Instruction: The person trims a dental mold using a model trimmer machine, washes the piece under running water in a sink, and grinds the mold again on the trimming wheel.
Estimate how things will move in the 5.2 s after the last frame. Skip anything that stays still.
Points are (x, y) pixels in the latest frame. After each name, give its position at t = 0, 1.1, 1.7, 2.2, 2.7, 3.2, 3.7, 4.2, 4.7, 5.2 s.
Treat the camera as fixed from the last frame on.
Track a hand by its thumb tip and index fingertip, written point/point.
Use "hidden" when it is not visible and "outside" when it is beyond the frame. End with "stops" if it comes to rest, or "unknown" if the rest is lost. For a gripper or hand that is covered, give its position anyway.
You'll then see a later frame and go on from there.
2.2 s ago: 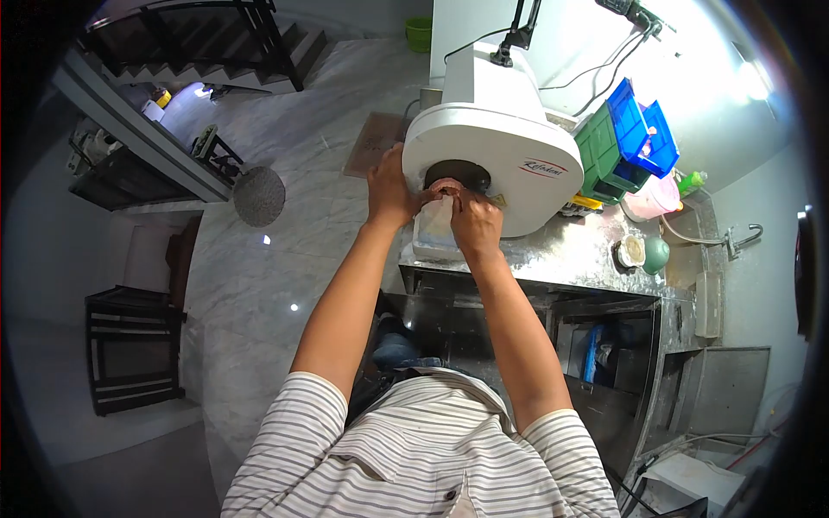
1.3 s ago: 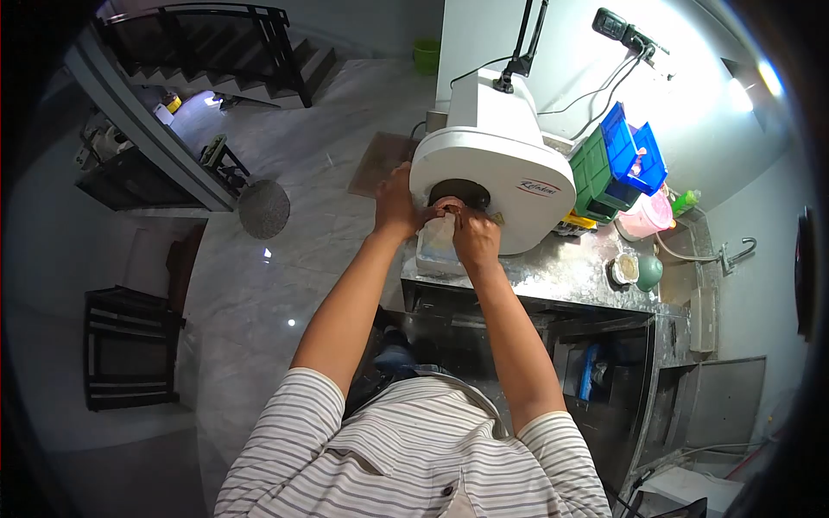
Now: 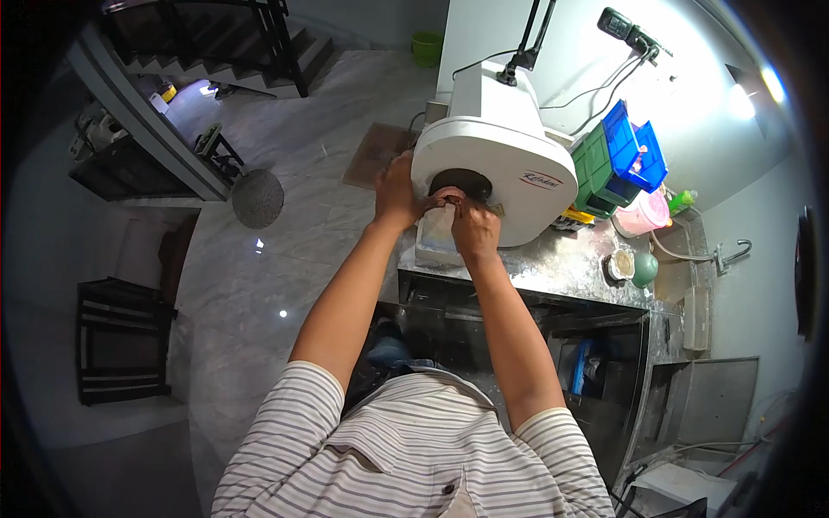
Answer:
pink dental mold: (448, 194) (449, 193) (449, 193) (451, 202) (472, 236) (470, 241) (597, 261) (638, 267) (653, 259) (647, 252)
left hand: (441, 203)/(416, 151) (449, 201)/(417, 152) (449, 199)/(419, 153) (459, 208)/(420, 160) (462, 242)/(463, 224) (469, 241)/(464, 239) (596, 258)/(591, 252) (640, 265)/(636, 262) (655, 256)/(651, 254) (650, 248)/(646, 247)
right hand: (456, 206)/(462, 209) (456, 201)/(460, 207) (457, 201)/(461, 206) (459, 216)/(463, 224) (478, 247)/(485, 253) (579, 332)/(588, 327) (670, 308)/(678, 309) (715, 256)/(723, 264) (681, 249)/(677, 248) (610, 269)/(610, 275)

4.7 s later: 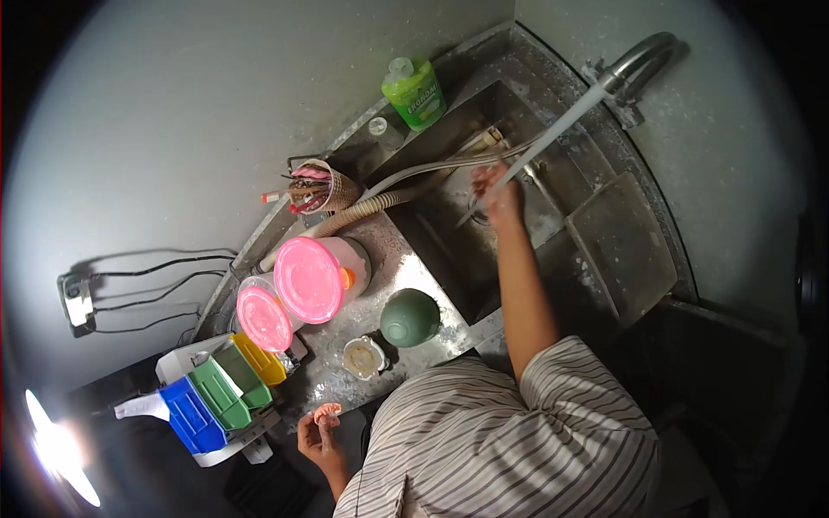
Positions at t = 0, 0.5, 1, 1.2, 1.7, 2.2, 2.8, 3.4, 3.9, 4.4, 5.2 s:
pink dental mold: (328, 412) (318, 406) (318, 394) (323, 394) (325, 400) (330, 416) (366, 361) (446, 263) (482, 217) (451, 237) (464, 238)
round metal sink strainer: (481, 211) (484, 205) (483, 206) hidden hidden hidden hidden hidden hidden (457, 245) (457, 245)
left hand: (320, 417)/(318, 413) (311, 409)/(310, 406) (313, 397)/(312, 397) (316, 398)/(314, 396) (319, 406)/(322, 404) (327, 420)/(327, 418) (357, 359)/(366, 355) (472, 203)/(477, 202) (465, 218)/(476, 215) (456, 238)/(453, 233) (467, 236)/(464, 236)
right hand: (500, 158)/(485, 174) (466, 213)/(477, 213) (473, 212)/(476, 216) (462, 221)/(466, 223) (434, 223)/(435, 214) (388, 213)/(388, 204) (439, 199)/(435, 194) (496, 196)/(499, 196) (486, 200)/(482, 198) (511, 180)/(455, 186) (472, 177)/(446, 181)

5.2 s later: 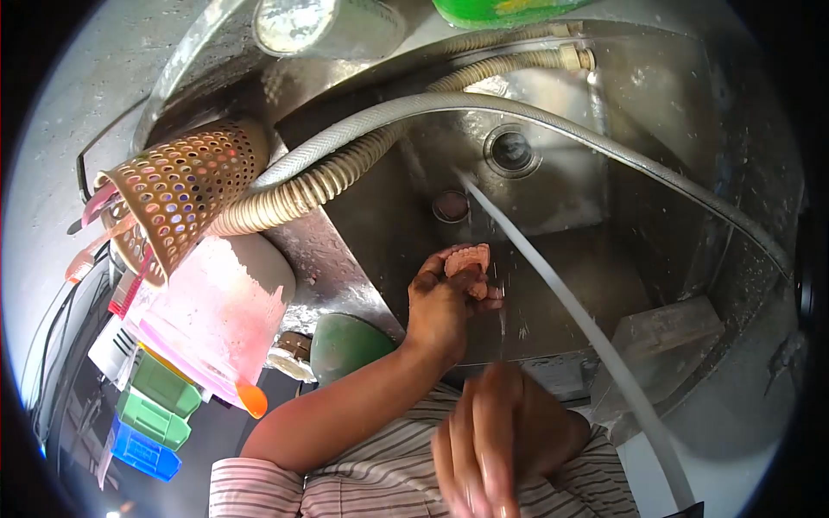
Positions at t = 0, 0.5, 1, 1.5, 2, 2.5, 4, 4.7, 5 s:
pink dental mold: (468, 262) (439, 237) (424, 215) (422, 212) (422, 198) (478, 193) (368, 383) (354, 430) (335, 448)
left hand: (475, 270)/(468, 249) (448, 235)/(444, 227) (431, 219)/(423, 207) (431, 215)/(424, 202) (427, 195)/(427, 186) (482, 198)/(481, 191) (364, 399)/(376, 370) (348, 440)/(360, 421) (331, 459)/(340, 437)
right hand: (558, 436)/(491, 444) (525, 205)/(497, 185) (522, 180)/(477, 150) (450, 177)/(444, 178) (505, 170)/(486, 162) (494, 183)/(496, 173) (517, 152)/(529, 155) (409, 487)/(420, 453) outside

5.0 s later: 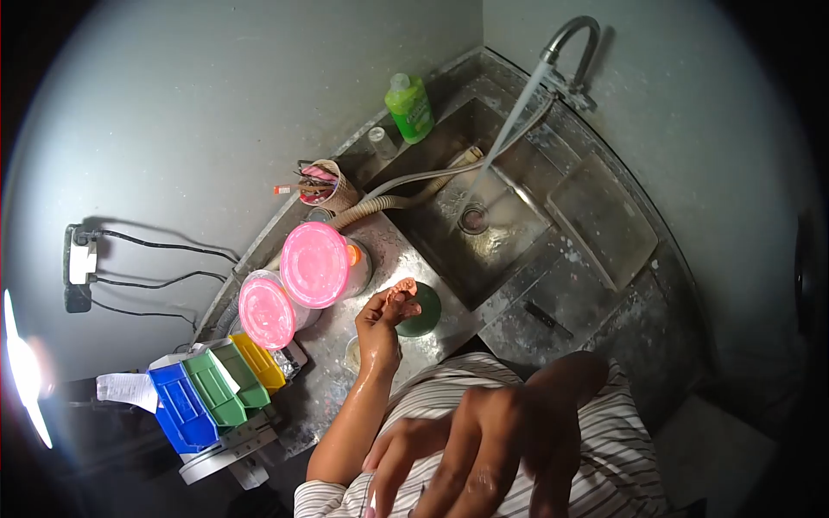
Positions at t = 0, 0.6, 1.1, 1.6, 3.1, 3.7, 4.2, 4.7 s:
pink dental mold: (403, 289) (390, 324) (338, 371) (310, 425) (240, 493) (225, 468) stops
left hand: (401, 294)/(406, 289) (384, 332)/(390, 324) (335, 378)/(340, 367) (308, 429)/(312, 416) (235, 498)/(236, 491) (228, 472)/(222, 473) (228, 464)/(210, 467) (228, 465)/(207, 455)
right hand: outside (502, 193)/(496, 189) (581, 84)/(575, 84) (321, 470)/(283, 432) (240, 493)/(247, 491) (231, 466)/(225, 465) stops

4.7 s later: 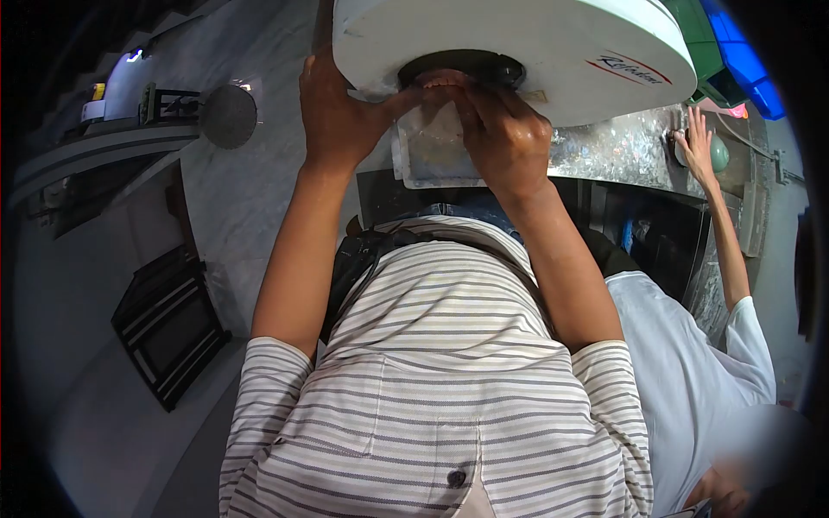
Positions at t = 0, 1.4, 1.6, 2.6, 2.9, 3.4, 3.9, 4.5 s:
left hand: (425, 100)/(381, 43) (419, 99)/(374, 33) (421, 99)/(373, 31) (424, 95)/(380, 29) (438, 94)/(369, 16) unknown

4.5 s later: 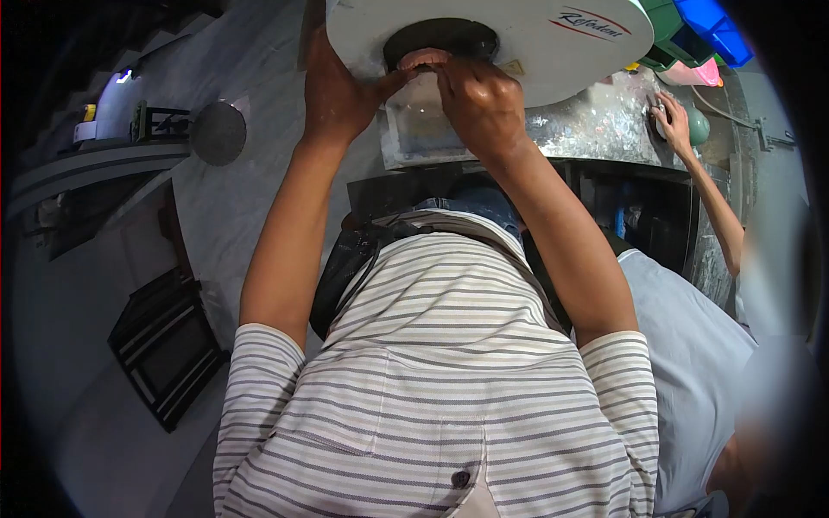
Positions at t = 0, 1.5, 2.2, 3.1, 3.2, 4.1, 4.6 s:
left hand: (414, 73)/(362, 15) (421, 72)/(374, 14) (413, 75)/(352, 20) (425, 72)/(351, 20) (426, 72)/(350, 20) stops
right hand: (442, 73)/(447, 73) (292, 55)/(320, 44) (448, 85)/(459, 70) (442, 67)/(442, 67) (437, 70)/(442, 66) (437, 73)/(447, 75) (439, 67)/(446, 68)

